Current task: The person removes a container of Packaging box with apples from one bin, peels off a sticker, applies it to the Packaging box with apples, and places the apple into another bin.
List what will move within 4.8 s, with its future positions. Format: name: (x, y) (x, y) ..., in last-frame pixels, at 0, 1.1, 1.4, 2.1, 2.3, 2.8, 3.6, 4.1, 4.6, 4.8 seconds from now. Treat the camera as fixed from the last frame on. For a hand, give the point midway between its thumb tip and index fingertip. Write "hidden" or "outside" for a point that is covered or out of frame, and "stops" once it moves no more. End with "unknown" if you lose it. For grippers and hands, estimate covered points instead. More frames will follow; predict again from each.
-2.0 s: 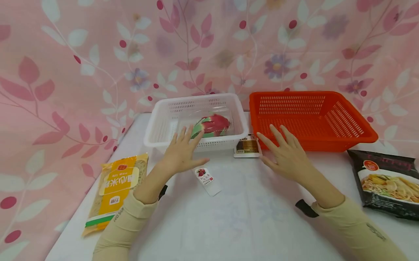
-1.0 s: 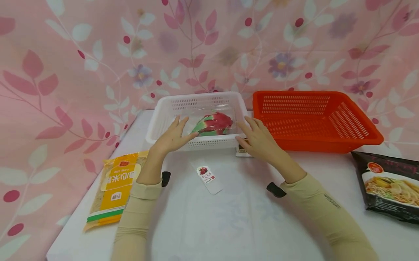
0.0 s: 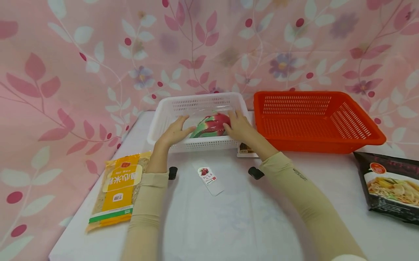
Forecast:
clear plastic box with dragon fruit: (209, 122) (208, 121) (208, 122) (208, 121) (208, 120) (208, 120) (206, 116) (207, 111) (208, 107) (209, 107)
left hand: (190, 121) (189, 118) (189, 118) (189, 118) (190, 118) (189, 117) (187, 112) (187, 107) (186, 102) (186, 101)
right hand: (225, 118) (220, 116) (220, 116) (218, 114) (218, 114) (218, 114) (219, 109) (222, 102) (224, 97) (225, 96)

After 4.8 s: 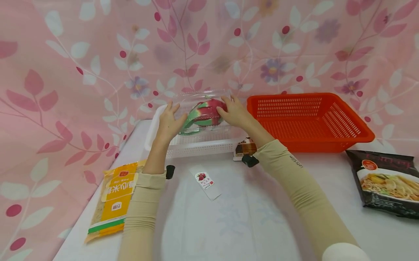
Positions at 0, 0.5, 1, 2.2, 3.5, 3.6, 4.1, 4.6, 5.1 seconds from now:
clear plastic box with dragon fruit: (202, 113) (204, 113) (206, 113) (221, 121) (246, 148) (246, 151) (249, 168) (255, 182) (257, 186)
left hand: (181, 108) (183, 107) (184, 109) (199, 118) (219, 154) (219, 157) (223, 177) (231, 189) (235, 193)
right hand: (218, 101) (220, 101) (221, 102) (241, 110) (272, 142) (273, 147) (278, 167) (280, 179) (280, 186)

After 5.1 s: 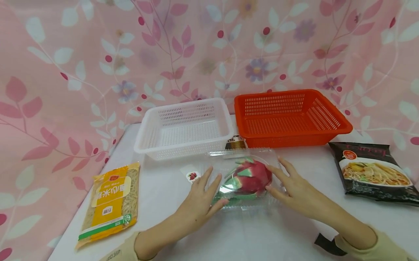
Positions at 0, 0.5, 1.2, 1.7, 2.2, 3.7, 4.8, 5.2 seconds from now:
white fruit label sticker: (194, 178) (194, 178) (194, 178) (194, 178) (194, 178) (192, 176) (220, 165) (233, 175)
white sticker backing paper: hidden hidden hidden hidden hidden (197, 187) (230, 181) (242, 191)
left hand: (223, 188) (224, 191) (219, 193) (201, 177) (195, 178) (190, 172) (224, 163) (236, 174)
right hand: (265, 179) (265, 181) (264, 181) (266, 180) (268, 179) (268, 179) (223, 166) (226, 173)

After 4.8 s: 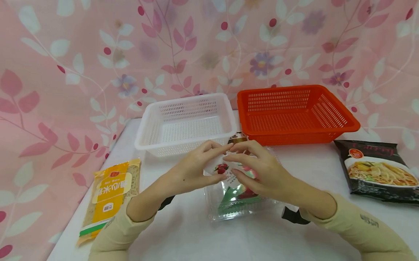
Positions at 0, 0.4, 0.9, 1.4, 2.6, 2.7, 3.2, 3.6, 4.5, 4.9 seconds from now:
white fruit label sticker: (227, 174) (240, 184) (241, 181) (244, 175) (237, 171) (236, 171) (243, 176) (256, 165) (256, 163) (250, 164)
white sticker backing paper: (234, 182) (249, 195) (246, 193) (246, 191) (234, 158) (232, 158) (222, 159) (193, 162) (184, 190) (177, 185)
left hand: (227, 162) (240, 174) (238, 161) (238, 158) (240, 171) (238, 170) (224, 162) (197, 164) (185, 187) (184, 184)
right hand: (227, 167) (230, 174) (237, 168) (243, 161) (241, 172) (241, 172) (243, 173) (254, 160) (254, 162) (248, 165)

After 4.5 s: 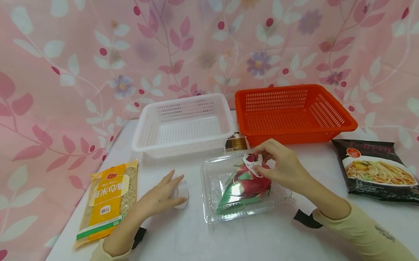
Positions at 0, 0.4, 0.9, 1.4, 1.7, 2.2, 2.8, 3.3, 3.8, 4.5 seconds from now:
white fruit label sticker: (253, 164) (248, 165) (245, 169) (246, 167) (246, 168) (247, 173) (247, 173) (245, 174) (241, 173) (240, 172)
left hand: (183, 189) (182, 186) (224, 181) (242, 176) (240, 176) (239, 179) (240, 182) (240, 183) (243, 194) (242, 196)
right hand: (252, 163) (246, 166) (243, 169) (242, 169) (242, 168) (243, 164) (241, 166) (241, 169) stops

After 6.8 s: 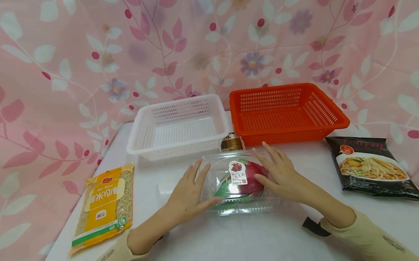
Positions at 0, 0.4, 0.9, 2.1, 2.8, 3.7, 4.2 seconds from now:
right hand: (254, 165) (259, 170) (259, 173) stops

